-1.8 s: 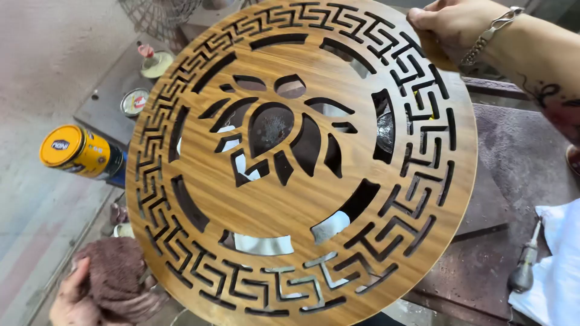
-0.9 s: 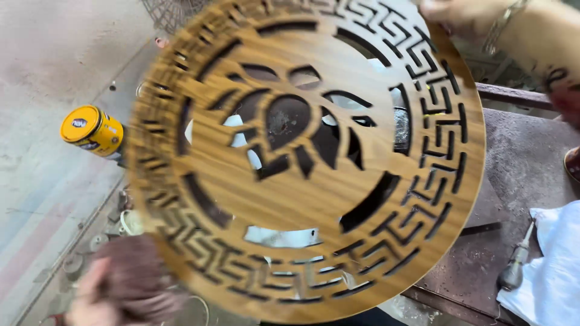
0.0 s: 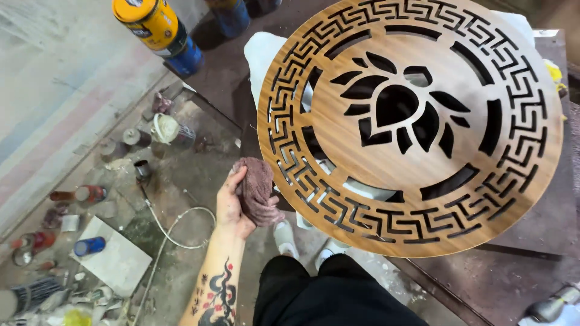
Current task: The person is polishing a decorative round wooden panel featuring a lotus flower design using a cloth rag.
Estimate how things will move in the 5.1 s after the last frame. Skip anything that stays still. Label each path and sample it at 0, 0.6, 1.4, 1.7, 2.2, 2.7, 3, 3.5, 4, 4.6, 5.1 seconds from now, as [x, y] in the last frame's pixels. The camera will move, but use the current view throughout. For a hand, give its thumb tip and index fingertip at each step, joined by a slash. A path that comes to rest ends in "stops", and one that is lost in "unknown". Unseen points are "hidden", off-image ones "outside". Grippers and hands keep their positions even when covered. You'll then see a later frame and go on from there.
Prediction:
round wooden panel with lotus cutout: [406, 118] [406, 118] [402, 107] [406, 106] [421, 104] [401, 110] [398, 109] [396, 106] [401, 117] [388, 117] [382, 119]
brownish-pink cloth rag: [258, 190] [235, 186] [270, 199] [266, 185] [264, 187] [359, 153] [347, 144] [361, 154] [272, 161] [239, 165] [255, 189]
left hand: [244, 165]/[247, 170] [217, 167]/[232, 160] [265, 184]/[265, 179] [263, 174]/[264, 172] [258, 174]/[257, 163] [363, 159]/[367, 151] [346, 153]/[354, 144] [358, 164]/[370, 155] [267, 145]/[271, 131] [234, 153]/[238, 144] [250, 176]/[251, 173]
right hand: [553, 90]/[527, 78] [378, 161]/[384, 126] [362, 179]/[362, 160] [365, 175]/[366, 157] [459, 163]/[458, 139] [400, 187]/[403, 167] [411, 188]/[408, 172] [408, 186]/[404, 166] [414, 170]/[408, 143] [351, 184]/[340, 162] [352, 180]/[340, 164]

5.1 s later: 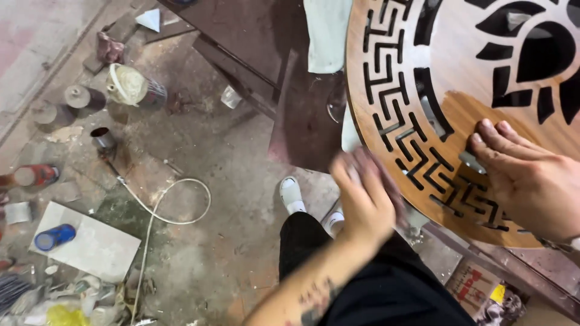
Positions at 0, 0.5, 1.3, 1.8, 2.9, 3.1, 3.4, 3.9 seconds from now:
round wooden panel with lotus cutout: [526, 77] [501, 119] [516, 117] [519, 64] [516, 49] [515, 42] [516, 43] [525, 44]
brownish-pink cloth rag: [379, 181] [404, 228] [390, 211] [450, 167] [376, 189] [365, 168] [402, 191] [380, 158]
left hand: [372, 164]/[364, 158] [403, 223]/[388, 207] [383, 201]/[368, 189] [469, 180]/[476, 174] [370, 176]/[361, 170] [360, 150]/[342, 141] [388, 182]/[372, 166] [364, 134]/[355, 122]
right hand: [496, 159]/[475, 140] [491, 151]/[463, 134] [517, 159]/[478, 122] [555, 137]/[527, 122] [518, 120]/[516, 102] [513, 120]/[520, 113] [515, 112]/[522, 113] [530, 112]/[531, 120]

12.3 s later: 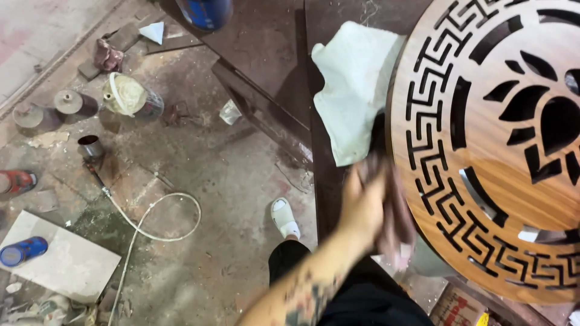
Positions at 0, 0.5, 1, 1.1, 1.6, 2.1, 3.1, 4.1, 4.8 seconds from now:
round wooden panel with lotus cutout: hidden hidden [530, 134] [545, 134] [554, 133] [562, 131] [577, 129] outside outside
brownish-pink cloth rag: [390, 204] [381, 161] [321, 202] [320, 198] [397, 149] [411, 87] [350, 69] [310, 66] [310, 70]
left hand: [390, 177]/[394, 172] [377, 140]/[382, 140] [315, 176]/[321, 169] [313, 174]/[313, 164] [400, 110]/[393, 108] [413, 17]/[413, 18] [349, 8]/[360, 12] [305, 18]/[317, 24] [305, 20]/[318, 26]

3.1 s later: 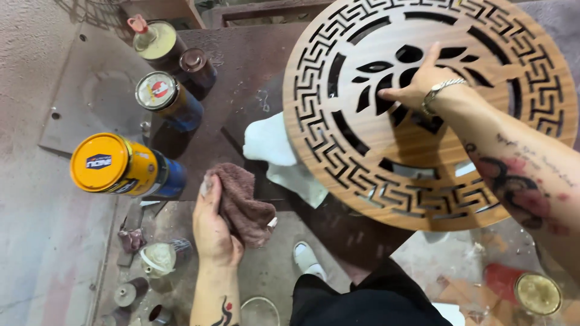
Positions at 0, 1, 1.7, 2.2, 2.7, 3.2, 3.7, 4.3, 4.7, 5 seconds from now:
round wooden panel with lotus cutout: [421, 95] [432, 91] [434, 73] [425, 58] [410, 83] [409, 68] [410, 76] [409, 81] [415, 85] [420, 87]
brownish-pink cloth rag: [241, 204] [223, 209] [225, 211] [232, 224] [284, 246] [349, 244] [408, 210] [412, 212] [385, 202] [404, 209]
left hand: [212, 182]/[223, 170] [199, 191]/[211, 181] [200, 193]/[212, 182] [205, 207]/[215, 196] [255, 237]/[258, 224] [327, 238]/[324, 224] [400, 212]/[385, 205] [385, 205]/[368, 200] [368, 201]/[356, 188] [377, 201]/[373, 193]
right hand: [386, 90]/[442, 39] [403, 81]/[457, 19] [405, 77]/[448, 15] [399, 74]/outside [390, 105]/[371, 43] [407, 58]/[420, 43] [438, 115]/[422, 97] [440, 122]/[442, 70] [443, 121]/[449, 77] [445, 122]/[450, 78]

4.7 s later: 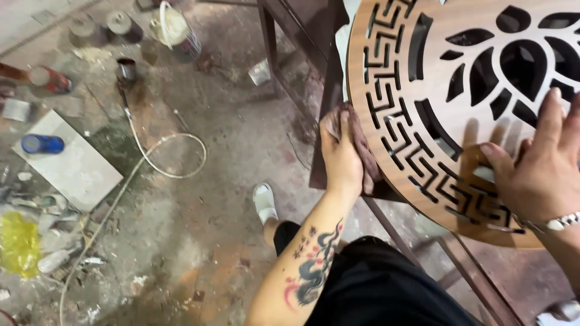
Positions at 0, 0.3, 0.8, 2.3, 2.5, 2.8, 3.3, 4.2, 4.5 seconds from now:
round wooden panel with lotus cutout: [517, 80] [517, 87] [517, 83] [518, 81] [520, 87] [524, 84] [527, 78] [556, 69] [578, 69]
brownish-pink cloth rag: [357, 149] [363, 173] [353, 149] [346, 145] [357, 170] [348, 141] [367, 172] [492, 151] [493, 163]
left hand: [347, 125]/[350, 119] [353, 140]/[356, 137] [347, 122]/[347, 112] [337, 125]/[333, 120] [344, 141]/[341, 135] [342, 118]/[341, 110] [344, 129]/[340, 119] [467, 164]/[508, 148] [492, 177]/[509, 168]
right hand: [491, 146]/[561, 96] [490, 149]/[558, 101] [487, 149]/[553, 100] outside/[571, 121] [508, 105]/[523, 140] [518, 105]/[516, 141] [517, 95]/[511, 134] outside [565, 164]/[557, 139]

